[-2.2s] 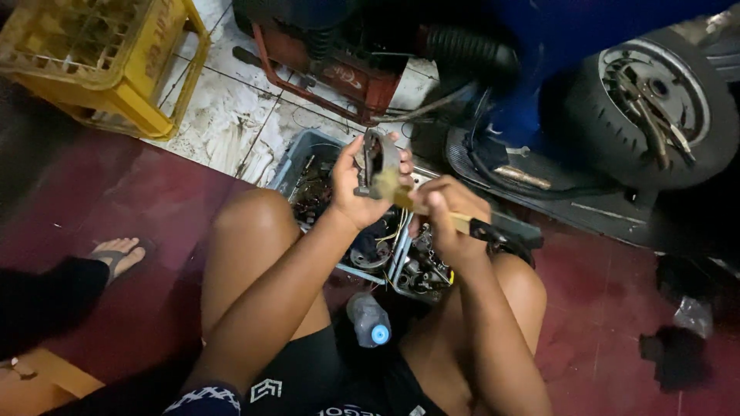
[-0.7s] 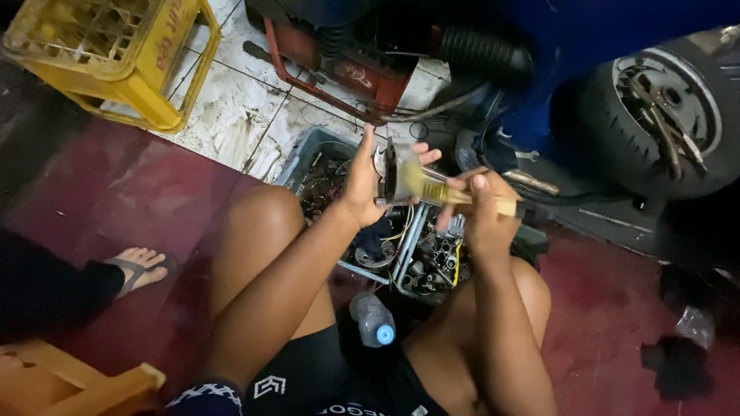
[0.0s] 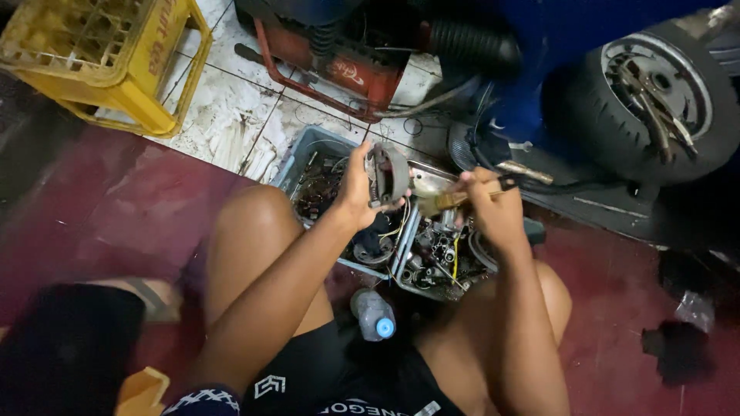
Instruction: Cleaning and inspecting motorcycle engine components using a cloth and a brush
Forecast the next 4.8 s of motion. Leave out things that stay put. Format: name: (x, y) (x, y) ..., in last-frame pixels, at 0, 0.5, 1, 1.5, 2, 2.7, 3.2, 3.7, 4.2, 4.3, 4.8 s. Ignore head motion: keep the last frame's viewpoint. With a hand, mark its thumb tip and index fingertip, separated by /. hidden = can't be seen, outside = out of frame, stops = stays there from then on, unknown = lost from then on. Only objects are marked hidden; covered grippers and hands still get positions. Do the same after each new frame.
grey metal engine part with gear: (387, 176) (388, 192) (422, 191) (426, 195) (429, 195) (410, 185) (396, 186) (401, 201) (403, 207) (404, 208) (409, 209)
wooden-handled brush: (462, 194) (445, 239) (420, 254) stops
left hand: (368, 143)/(402, 161) (385, 154)/(390, 163) (431, 225)/(413, 163) (422, 217)/(417, 169) (417, 217)/(422, 169) (388, 157)/(401, 153) (363, 154)/(383, 153) (401, 160)/(417, 169) (403, 161)/(414, 174) (403, 164)/(416, 173) (410, 169)/(418, 168)
right hand: (463, 173)/(455, 194) (449, 233)/(457, 233) (449, 171)/(420, 171) (452, 185)/(432, 188) (453, 193)/(427, 186) (438, 180)/(424, 165) (404, 202)/(407, 176) (401, 228)/(413, 221) (407, 234)/(415, 229) (406, 238)/(416, 232) (422, 222)/(422, 208)

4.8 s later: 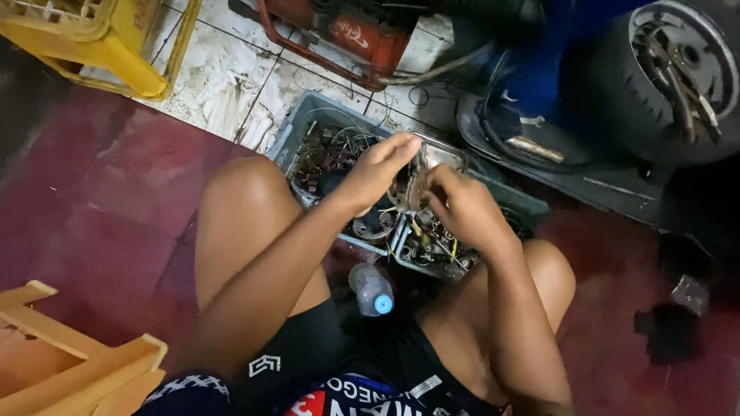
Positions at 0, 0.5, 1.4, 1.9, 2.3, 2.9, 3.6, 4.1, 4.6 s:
grey metal engine part with gear: (413, 185) (413, 158) (408, 164) (405, 170) (399, 181) (392, 227) (385, 242) (386, 219) (334, 138)
left hand: (416, 142)/(424, 142) (411, 142)/(415, 132) (389, 144)/(406, 146) (372, 135)/(395, 136) (365, 128)/(411, 144) (405, 181)/(416, 187) (390, 198)/(412, 213) (382, 173)/(402, 194) (286, 108)/(330, 106)
right hand: (426, 199)/(426, 184) (407, 176)/(426, 172) (410, 175)/(424, 162) (392, 194)/(425, 178) (417, 201)/(428, 186) (397, 254)/(407, 181) (395, 268)/(393, 202) (402, 244)/(401, 178) (378, 203)/(379, 202)

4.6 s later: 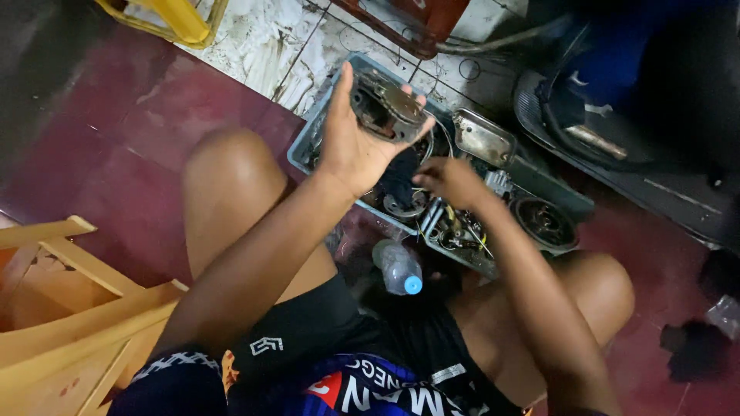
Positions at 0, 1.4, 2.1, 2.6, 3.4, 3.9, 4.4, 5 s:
grey metal engine part with gear: (387, 106) (379, 90) (361, 88) (384, 113) (445, 125) (515, 141) (492, 157) (475, 157)
dark cleaning cloth: (400, 176) (416, 135) (463, 208) (501, 185) (523, 137) (541, 143) (552, 118) (499, 123)
left hand: (344, 68)/(386, 70) (341, 47)/(367, 60) (313, 50)/(345, 63) (352, 71)/(379, 83) (440, 108)/(445, 101) (454, 127)/(443, 100) (478, 112)/(483, 103) (459, 102)/(468, 112)
right hand: (416, 181)/(416, 181) (481, 108)/(464, 110) (523, 139)/(487, 140) (533, 139)/(493, 129) (485, 143)/(468, 129) (553, 137)/(534, 120) (523, 137)/(502, 123) (505, 142)/(484, 136)

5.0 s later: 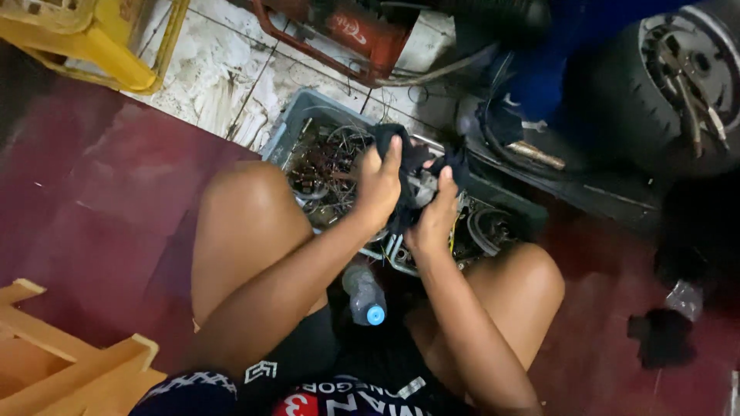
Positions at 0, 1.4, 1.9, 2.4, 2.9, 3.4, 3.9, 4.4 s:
grey metal engine part with gear: (422, 185) (426, 193) (414, 189) (406, 183) (413, 187) (419, 187) (443, 178) (419, 176)
dark cleaning cloth: (413, 173) (420, 190) (426, 187) (440, 175) (448, 181) (433, 186) (426, 214) (431, 204)
left hand: (399, 136)/(411, 143) (402, 168)/(399, 159) (392, 151)/(386, 164) (382, 151)/(398, 165) (392, 166)/(399, 170) (387, 173)/(387, 169) (442, 193)/(442, 156) (438, 188)/(422, 152)
right hand: (448, 169)/(428, 164) (459, 160)/(446, 181) (446, 164)/(438, 171) (435, 162)/(432, 165) (440, 167)/(442, 168) (446, 161)/(447, 167) (462, 147)/(450, 155) (463, 145)/(437, 148)

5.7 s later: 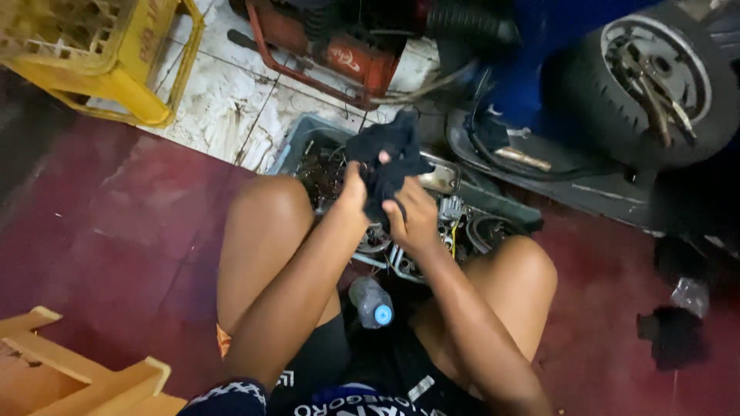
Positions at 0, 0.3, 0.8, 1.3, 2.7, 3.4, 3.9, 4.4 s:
grey metal engine part with gear: hidden hidden hidden hidden hidden (396, 148) (417, 155) (455, 175)
dark cleaning cloth: (388, 164) (399, 163) (415, 169) (422, 165) (405, 163) (450, 164) (439, 159) (434, 210)
left hand: (379, 141)/(392, 136) (382, 136)/(388, 122) (405, 159)/(415, 152) (398, 169)/(408, 160) (402, 147)/(406, 145) (374, 110)/(379, 124) (413, 150)/(412, 154) (430, 150)/(425, 177)
right hand: (379, 200)/(380, 196) (378, 197)/(380, 157) (410, 155)/(408, 138) (411, 175)/(408, 130) (401, 193)/(391, 176) (520, 167)/(465, 135) (426, 153)/(434, 148) (489, 133)/(453, 134)

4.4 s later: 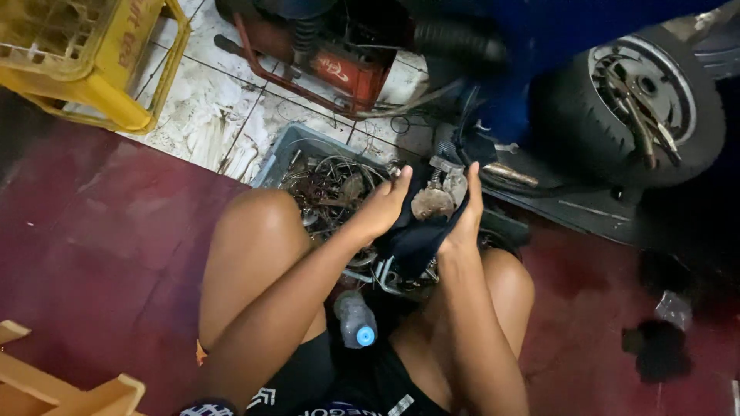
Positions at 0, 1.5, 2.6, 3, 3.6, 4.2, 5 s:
grey metal engine part with gear: (439, 193) (454, 185) (392, 217) (367, 188) (363, 184) (405, 199) (363, 200)
dark cleaning cloth: (419, 229) (422, 215) (416, 242) (389, 230) (456, 181) (458, 188) (414, 182)
left hand: (414, 167)/(410, 192) (436, 216)/(457, 191) (413, 232)/(412, 193) (353, 160)/(363, 164) (347, 153)/(371, 162) (432, 234)/(413, 161) (363, 148)/(372, 144)
right hand: (473, 152)/(438, 150) (438, 169)/(414, 181) (401, 179)/(389, 191) (409, 174)/(388, 181) (524, 172)/(486, 147) (487, 172)/(469, 161) (392, 187)/(387, 162)

